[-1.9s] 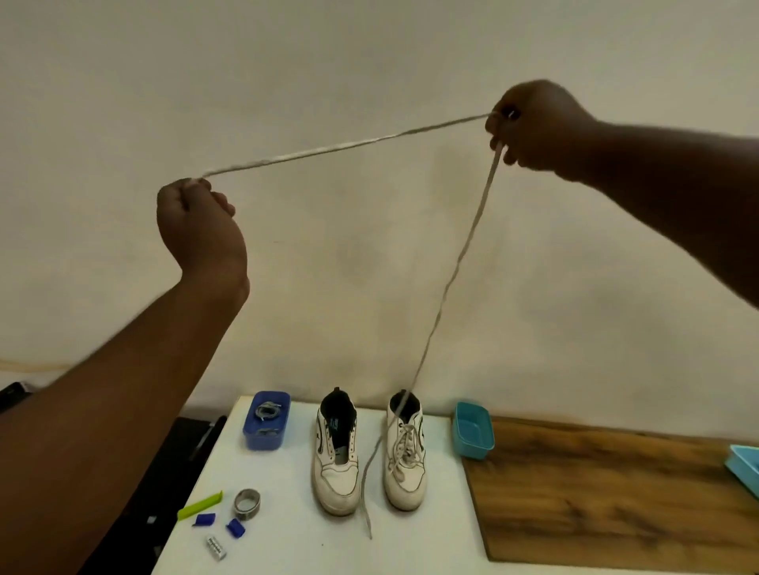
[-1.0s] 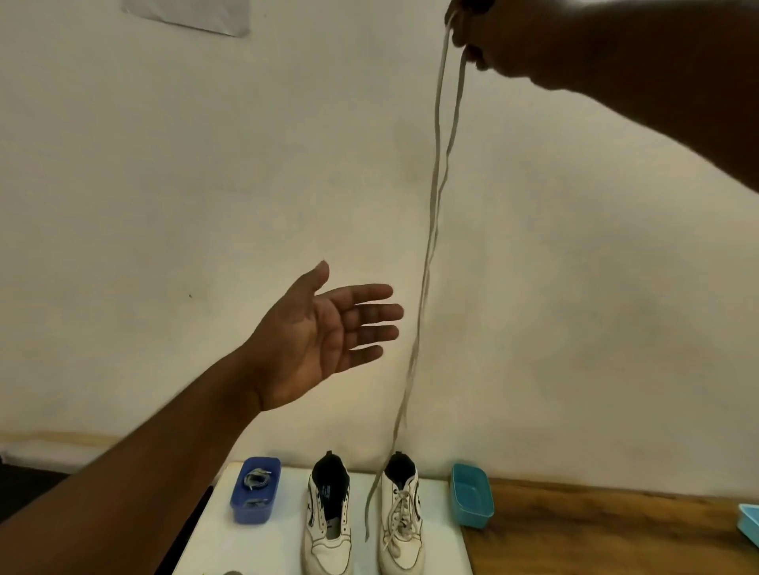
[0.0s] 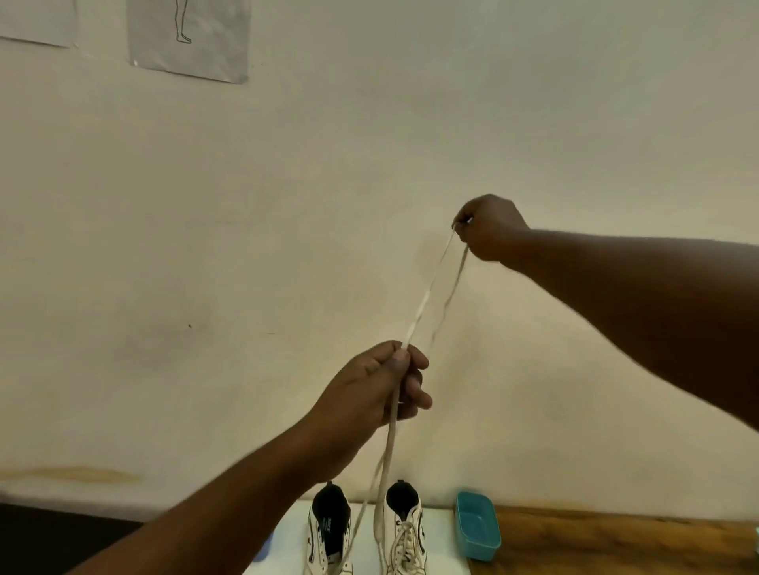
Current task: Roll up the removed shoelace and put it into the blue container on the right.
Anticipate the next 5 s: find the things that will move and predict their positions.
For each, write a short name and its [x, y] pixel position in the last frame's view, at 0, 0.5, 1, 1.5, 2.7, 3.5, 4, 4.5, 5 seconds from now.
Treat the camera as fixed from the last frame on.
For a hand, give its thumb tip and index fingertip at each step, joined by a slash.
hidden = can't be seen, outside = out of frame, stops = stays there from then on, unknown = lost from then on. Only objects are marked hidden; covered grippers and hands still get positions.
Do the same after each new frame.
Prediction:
white shoelace: [427, 306] [393, 384] [418, 380] [396, 393] [366, 316] [373, 320] [366, 303] [388, 346] [360, 318]
left hand: [401, 350]/[427, 371] [384, 292]/[408, 295] [386, 294]/[411, 295] [356, 285]/[371, 270] [362, 321]/[381, 320] [363, 327]/[382, 327] [355, 303]/[379, 289] [374, 333]/[403, 328] [355, 326]/[371, 316]
right hand: [462, 224]/[455, 231] [383, 299]/[388, 326] [409, 290]/[402, 310] [367, 328]/[357, 349] [374, 339]/[376, 351] [373, 343]/[374, 358] [374, 366]/[372, 376] [388, 294]/[382, 300] [381, 332]/[372, 365]

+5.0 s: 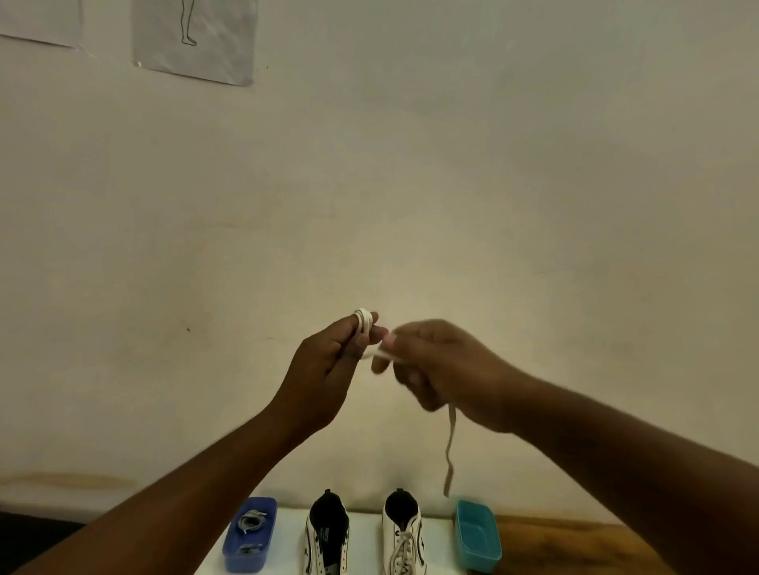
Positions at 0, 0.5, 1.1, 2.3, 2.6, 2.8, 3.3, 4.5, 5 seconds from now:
white shoelace: [365, 325] [378, 336] [381, 358] [375, 383] [362, 378] [365, 384] [373, 386] [436, 389] [489, 486]
left hand: [360, 333]/[376, 322] [364, 323]/[390, 315] [365, 349]/[395, 346] [361, 370]/[392, 380] [352, 369]/[380, 380] [353, 372]/[378, 385] [354, 370]/[385, 374] [406, 393]/[406, 368] [435, 501]/[425, 463]
right hand: [388, 339]/[378, 374] [388, 354]/[387, 376] [386, 308]/[385, 324] [382, 350]/[371, 336] [390, 362]/[362, 369] [386, 383]/[368, 375] [389, 371]/[380, 359] [452, 386]/[450, 372] [500, 479]/[496, 475]

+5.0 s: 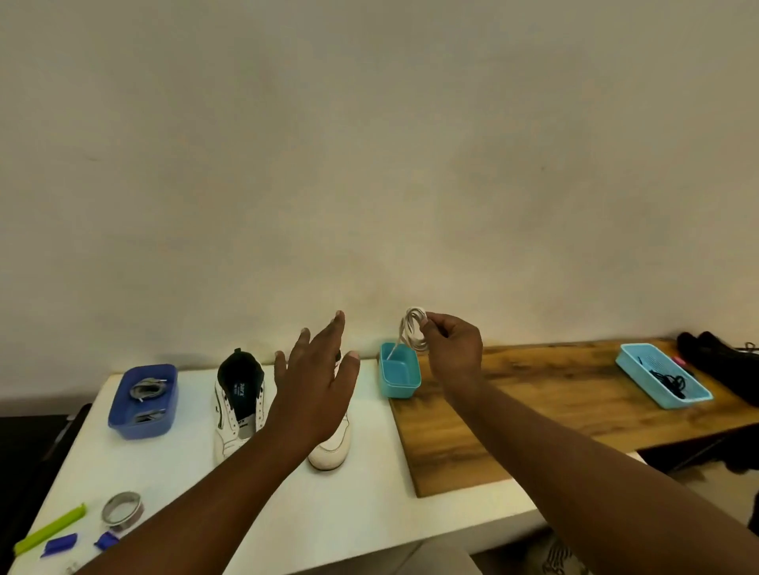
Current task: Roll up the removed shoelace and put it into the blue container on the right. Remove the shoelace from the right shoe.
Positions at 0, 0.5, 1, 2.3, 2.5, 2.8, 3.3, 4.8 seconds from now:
white shoelace: [413, 328] [398, 352] [382, 358] [371, 366] stops
white shoelace: [322, 399] [322, 399] [322, 399] [296, 424] [294, 423] [296, 416] [293, 423] [289, 437]
white sneaker: [331, 443] [331, 443] [331, 443] [292, 434] stops
left hand: [349, 352]/[338, 312] [296, 391]/[287, 348] [287, 412]/[277, 370] [284, 425]/[283, 419] [285, 431]/[285, 428] [283, 428]/[284, 430] [282, 433]/[289, 436] [288, 405]/[288, 412]
right hand: [425, 320]/[421, 317] [405, 351]/[402, 354] [387, 368]/[401, 356] [295, 440]/[309, 439] [319, 382]/[313, 387] [310, 414]/[312, 414] [297, 418]/[300, 438] [313, 460]/[328, 472]

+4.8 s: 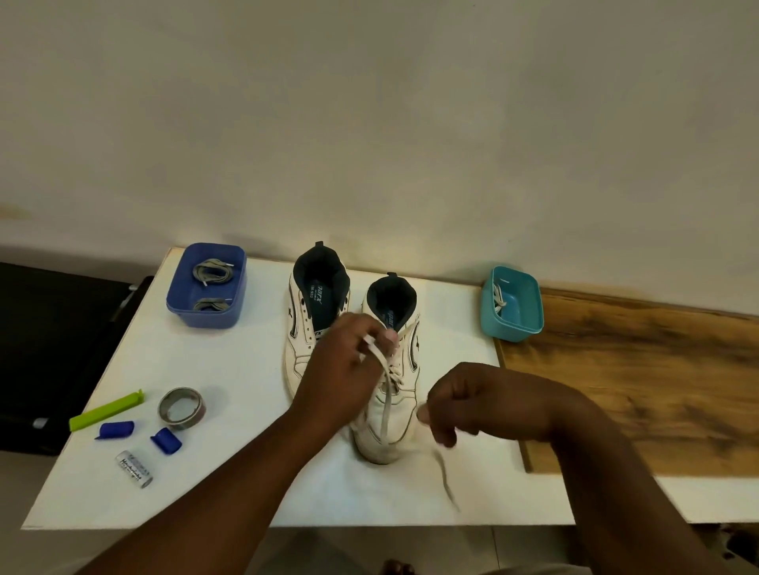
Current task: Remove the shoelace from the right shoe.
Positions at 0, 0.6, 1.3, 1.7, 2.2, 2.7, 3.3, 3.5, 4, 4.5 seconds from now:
white shoelace: [389, 377] [388, 349] [390, 354] [391, 354] [400, 356] [399, 354] [383, 347] [392, 356] [390, 370] [391, 369]
left hand: [391, 333]/[388, 341] [304, 306]/[315, 295] [380, 376]/[365, 348] [370, 343]/[385, 318] [386, 338]/[386, 329] [373, 308]/[378, 322] [386, 296]/[387, 300] [321, 263]/[340, 287] [338, 311]/[348, 301] [364, 334]/[373, 321]
right hand: [420, 415]/[439, 436] [435, 315]/[426, 319] [415, 342]/[437, 342] [406, 334]/[402, 330] [420, 340]/[403, 333] [479, 302]/[474, 303] [372, 343]/[367, 354] [479, 297]/[471, 302] [444, 354]/[462, 354] [421, 343]/[408, 333]

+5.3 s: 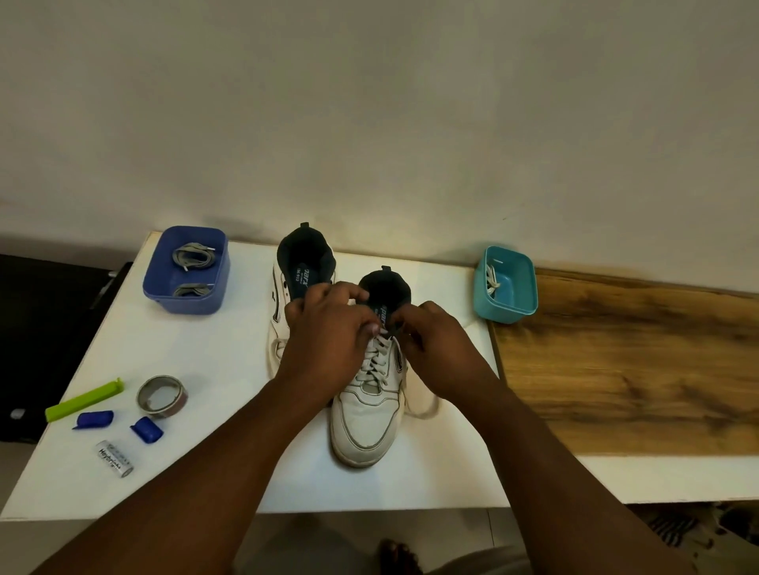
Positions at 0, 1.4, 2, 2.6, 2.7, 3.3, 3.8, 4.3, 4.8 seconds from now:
left hand: [367, 317]/[370, 316] [343, 304]/[343, 297] [301, 307]/[298, 282] [353, 313]/[361, 311] [353, 310]/[361, 311] [346, 313]/[361, 309] [346, 313]/[361, 308] [346, 310]/[360, 306] [360, 316]/[360, 307]
right hand: [403, 331]/[389, 324] [403, 331]/[389, 324] [388, 330]/[386, 320] [376, 332]/[372, 325] [370, 338]/[366, 334] [378, 321]/[374, 322] [382, 322]/[376, 311] [413, 316]/[419, 284] [467, 299]/[451, 321]

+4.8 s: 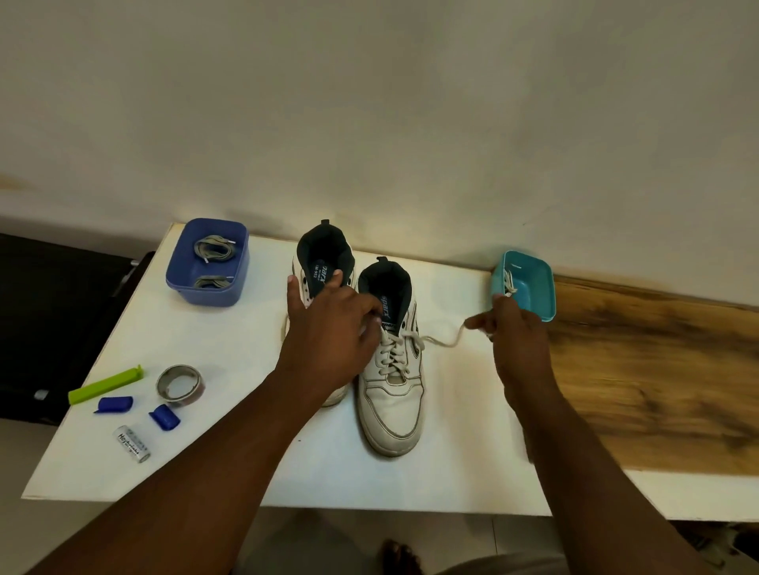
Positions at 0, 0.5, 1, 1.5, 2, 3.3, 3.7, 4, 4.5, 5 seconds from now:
left hand: [379, 314]/[378, 305] [382, 322]/[370, 314] [368, 316]/[383, 295] [368, 317]/[380, 315] [370, 312]/[377, 312] [350, 316]/[376, 304] [358, 315]/[377, 305] [393, 328]/[391, 316] [389, 336]/[390, 323] [389, 327]/[387, 315]
right hand: [486, 302]/[469, 324] [413, 330]/[402, 323] [394, 336]/[391, 319] [414, 328]/[412, 321] [441, 316]/[440, 301] [401, 330]/[394, 313] [494, 321]/[487, 342] [427, 329]/[422, 302] [421, 332]/[405, 327] [414, 334]/[403, 319]

